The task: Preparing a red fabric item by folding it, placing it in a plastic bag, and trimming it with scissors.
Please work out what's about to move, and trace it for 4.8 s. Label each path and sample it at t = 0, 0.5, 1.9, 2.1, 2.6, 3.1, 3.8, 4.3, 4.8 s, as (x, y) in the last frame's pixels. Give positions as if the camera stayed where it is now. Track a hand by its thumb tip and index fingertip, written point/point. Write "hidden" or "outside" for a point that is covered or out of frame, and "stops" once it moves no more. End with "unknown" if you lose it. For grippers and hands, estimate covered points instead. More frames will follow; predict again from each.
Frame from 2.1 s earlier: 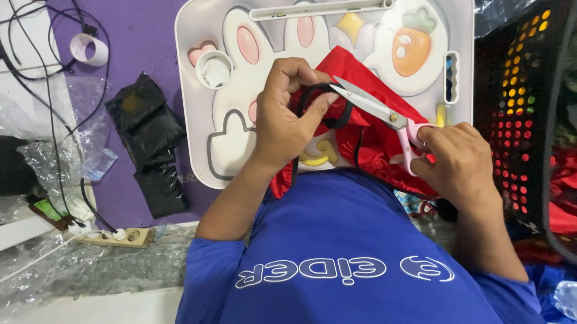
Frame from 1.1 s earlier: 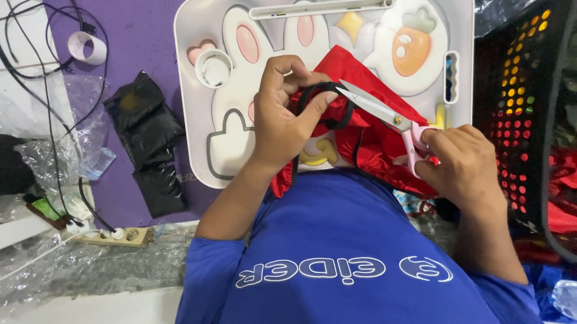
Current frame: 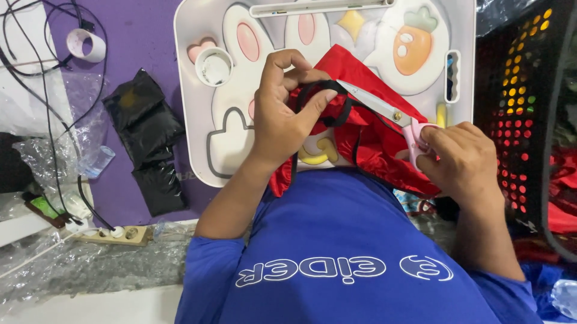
red fabric garment with black trim: (359, 120) (358, 115) (328, 81) (325, 80) (317, 83) (321, 87) (322, 88) (319, 82) (322, 90)
pink-handled scissors: (400, 119) (434, 64) (419, 51) stops
left hand: (330, 96)/(305, 66) (319, 89)/(326, 71) (293, 102)/(295, 118) (296, 111)/(294, 125) (304, 107)/(305, 108) (299, 106)/(299, 110) (293, 99)/(297, 106) (312, 106)/(315, 101) (304, 100)/(315, 108)
right hand: (414, 146)/(424, 138) (445, 97)/(455, 96) (369, 81)/(381, 97) (369, 82)/(381, 103) (327, 101)/(335, 102) (332, 99)/(337, 90) (339, 105)/(340, 96) (329, 114)/(329, 101) (331, 106)/(327, 109)

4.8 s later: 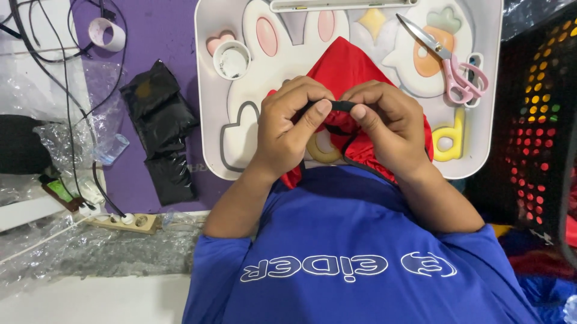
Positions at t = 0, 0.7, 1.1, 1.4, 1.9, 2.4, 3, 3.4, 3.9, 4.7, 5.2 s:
red fabric garment with black trim: (344, 90) (350, 90) (356, 91) (358, 93) (359, 97) (365, 99) (364, 107) (360, 117) (359, 119) (357, 118) (365, 101)
left hand: (327, 100)/(337, 108) (329, 97)/(317, 111) (310, 98)/(307, 118) (306, 99)/(304, 118) (316, 98)/(316, 100) (309, 115)/(307, 121) (323, 116)/(317, 113) (310, 105)/(309, 106) (313, 106)/(314, 104) (340, 120)/(345, 112) (318, 116)/(304, 136)
right hand: (353, 106)/(348, 109) (395, 89)/(393, 95) (414, 103)/(408, 93) (419, 103)/(414, 97) (398, 107)/(395, 99) (430, 102)/(433, 101) (408, 109)/(406, 111) (412, 107)/(410, 112) (405, 111)/(401, 113) (361, 122)/(371, 100) (416, 97)/(417, 115)

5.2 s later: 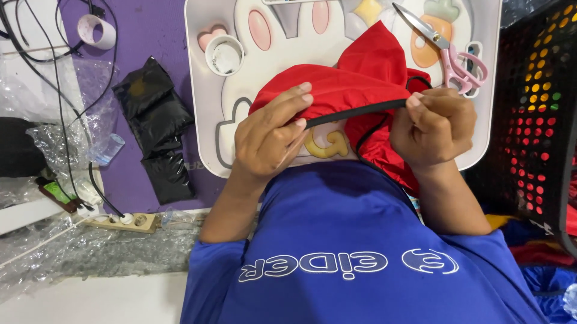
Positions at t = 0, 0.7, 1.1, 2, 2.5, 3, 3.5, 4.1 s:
red fabric garment with black trim: (361, 95) (360, 94) (369, 100) (369, 103) (363, 93) (364, 95) (364, 94) (368, 103)
left hand: (312, 111)/(298, 132) (310, 106)/(301, 120) (297, 103)/(299, 106) (309, 122)/(319, 112) (324, 115)/(318, 117) (303, 109)/(289, 127) (305, 108)/(294, 116) (290, 100)/(293, 85)
right hand: (413, 89)/(415, 108) (407, 101)/(408, 110) (411, 93)/(406, 97) (393, 94)/(393, 85) (362, 99)/(369, 107) (405, 97)/(403, 109) (409, 104)/(406, 109) (395, 98)/(393, 101)

